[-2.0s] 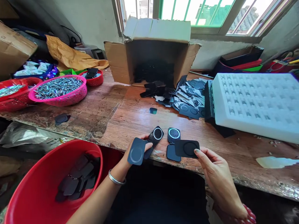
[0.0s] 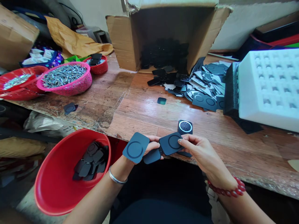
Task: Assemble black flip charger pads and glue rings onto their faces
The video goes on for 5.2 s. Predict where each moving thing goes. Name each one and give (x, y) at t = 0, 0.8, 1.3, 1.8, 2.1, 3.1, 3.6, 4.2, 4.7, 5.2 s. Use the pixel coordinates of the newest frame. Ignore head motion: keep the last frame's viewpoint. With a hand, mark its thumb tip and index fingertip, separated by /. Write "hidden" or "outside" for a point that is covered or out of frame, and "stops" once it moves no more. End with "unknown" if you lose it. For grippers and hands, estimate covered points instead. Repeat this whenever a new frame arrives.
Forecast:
black flip charger pad: (161, 151) (162, 152) (162, 153) (163, 154) (164, 155) (142, 122) stops
black flip charger pad: (185, 136) (185, 136) (185, 136) (185, 136) (185, 136) (185, 136) (173, 143) (173, 148) (165, 144) (168, 153)
black square cover sticker with ring: (171, 143) (172, 145) (172, 146) (173, 147) (173, 147) (146, 116) stops
black square cover sticker with ring: (136, 147) (137, 150) (138, 151) (139, 154) (141, 159) (130, 131) (152, 150) (154, 154) (161, 164) (187, 148)
left hand: (164, 145)/(167, 142) (165, 145)/(166, 145) (165, 146)/(169, 145) (167, 147)/(169, 144) (167, 149)/(170, 145) (142, 119)/(140, 113) (178, 149)/(175, 133) (159, 153)/(163, 147) (170, 152)/(170, 140) (173, 153)/(175, 146)
right hand: (176, 139)/(179, 143) (176, 141)/(180, 146) (177, 142)/(179, 146) (178, 143)/(181, 149) (179, 144)/(185, 152) (184, 150)/(184, 139) (169, 158)/(174, 141) (148, 183)/(137, 173) (185, 191)/(167, 187) (198, 141)/(197, 145)

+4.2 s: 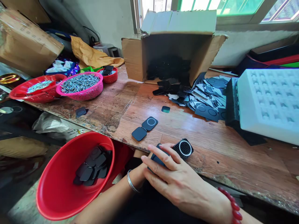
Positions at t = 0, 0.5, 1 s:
black flip charger pad: (177, 154) (169, 150) (172, 159)
black square cover sticker with ring: (159, 158) (167, 165) (191, 154)
left hand: (164, 158)/(167, 153) (174, 157)/(174, 146) (177, 158)/(179, 153)
right hand: (155, 183)/(144, 174) (190, 190)/(172, 187) (201, 148)/(200, 152)

